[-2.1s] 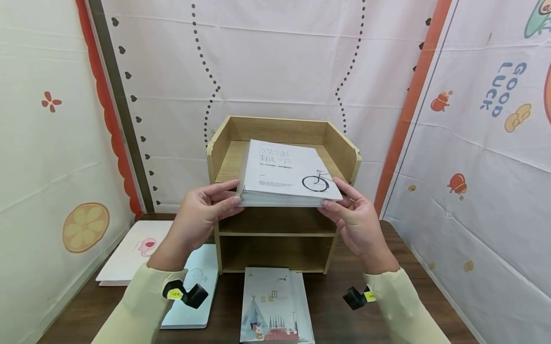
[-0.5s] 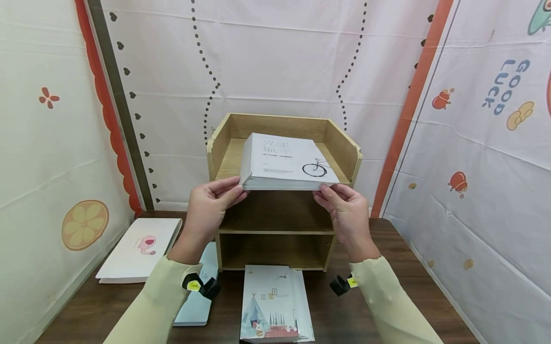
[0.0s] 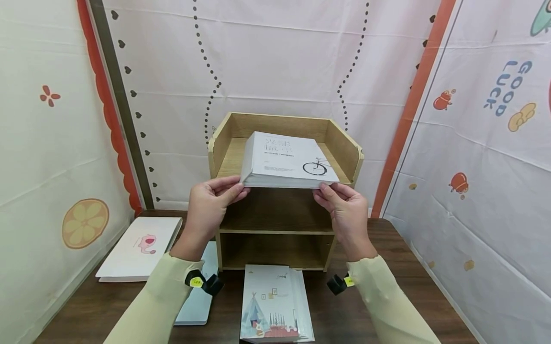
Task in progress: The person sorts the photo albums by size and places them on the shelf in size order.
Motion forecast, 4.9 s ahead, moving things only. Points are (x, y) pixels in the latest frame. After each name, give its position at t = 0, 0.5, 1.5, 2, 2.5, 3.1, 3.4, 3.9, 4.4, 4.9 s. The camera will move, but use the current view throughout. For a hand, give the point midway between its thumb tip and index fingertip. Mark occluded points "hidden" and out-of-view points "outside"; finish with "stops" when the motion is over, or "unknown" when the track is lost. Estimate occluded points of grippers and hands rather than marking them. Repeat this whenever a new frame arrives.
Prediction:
left hand: (238, 182) (238, 181) (240, 178) (240, 178) (235, 183) (228, 202) (228, 214) (222, 235) (217, 250) (212, 267)
right hand: (319, 183) (318, 184) (316, 181) (316, 180) (317, 184) (311, 202) (308, 211) (296, 225) (282, 240) (271, 254)

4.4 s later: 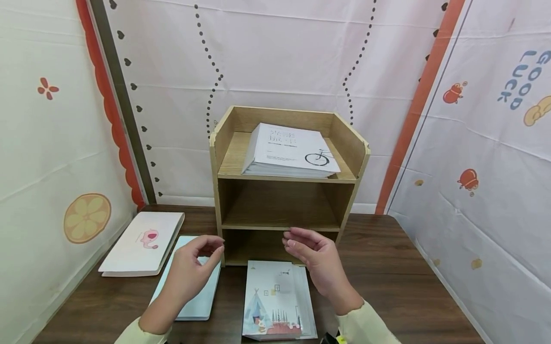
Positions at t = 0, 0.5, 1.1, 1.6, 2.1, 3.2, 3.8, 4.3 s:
left hand: (219, 248) (214, 264) (205, 275) (194, 282) (181, 285) (163, 284) (163, 283) (160, 280)
right hand: (286, 237) (274, 252) (262, 267) (249, 280) (237, 286) (217, 286) (212, 284) (208, 285)

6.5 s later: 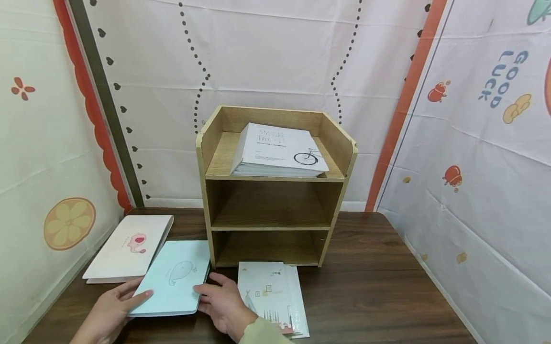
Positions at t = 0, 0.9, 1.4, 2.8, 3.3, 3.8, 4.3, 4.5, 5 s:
light blue photo album with whale cover: (175, 276) (177, 276) (176, 276) (172, 274) (170, 273) (168, 272) stops
left hand: (145, 286) (143, 289) (144, 290) (139, 292) (135, 290) (129, 294) (129, 292) (129, 291) (124, 292)

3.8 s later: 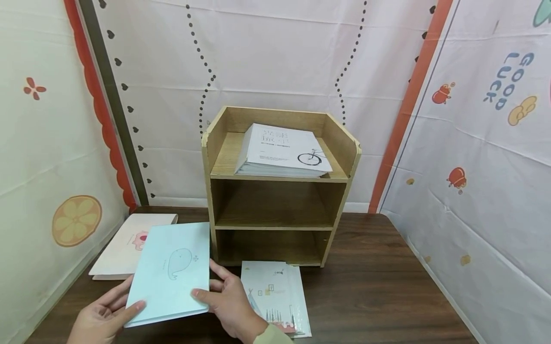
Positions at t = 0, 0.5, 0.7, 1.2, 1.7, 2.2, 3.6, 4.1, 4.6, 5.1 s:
light blue photo album with whale cover: (172, 269) (170, 270) (170, 270) (168, 269) (165, 269) (162, 273) (158, 281) (161, 282) (169, 280) (179, 278)
left hand: (134, 291) (134, 289) (134, 287) (129, 289) (124, 289) (118, 296) unknown
right hand: (195, 277) (194, 277) (194, 276) (192, 276) (190, 277) (187, 281) (190, 291) (192, 293) (200, 290) (209, 288)

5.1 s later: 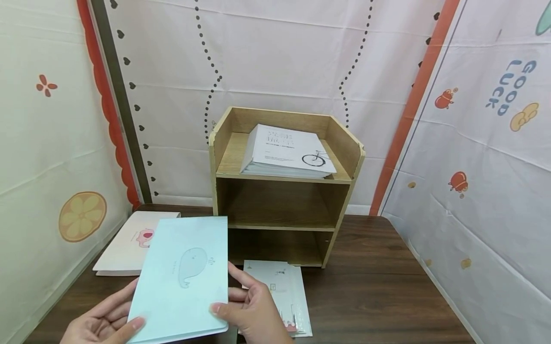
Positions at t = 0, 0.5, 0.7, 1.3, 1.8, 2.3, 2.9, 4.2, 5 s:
light blue photo album with whale cover: (184, 274) (193, 274) (195, 274) (200, 273) (209, 270) (215, 269) (225, 268) (242, 265) (247, 263)
left hand: (140, 295) (148, 294) (151, 293) (158, 290) (167, 288) (175, 287) (184, 287) (202, 284) (207, 280)
right hand: (214, 284) (221, 285) (224, 284) (229, 283) (236, 282) (245, 281) (254, 281) (271, 281) (275, 279)

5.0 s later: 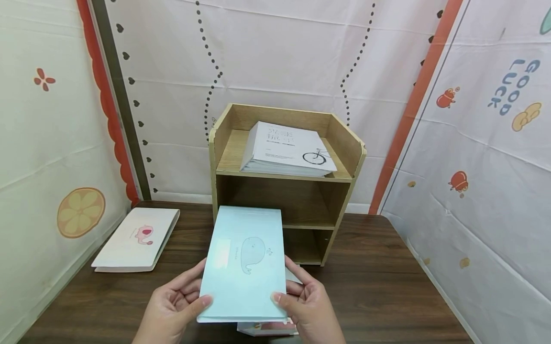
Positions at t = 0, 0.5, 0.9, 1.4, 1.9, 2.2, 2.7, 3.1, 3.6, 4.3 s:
light blue photo album with whale cover: (246, 261) (247, 257) (245, 255) (245, 253) (246, 251) (246, 250) (246, 246) (247, 243) (248, 240) (247, 235)
left hand: (207, 278) (208, 274) (207, 272) (207, 269) (209, 265) (209, 264) (211, 260) (211, 256) (213, 252) (213, 247)
right hand: (275, 277) (274, 273) (272, 269) (270, 267) (271, 264) (271, 262) (271, 258) (272, 255) (272, 251) (271, 246)

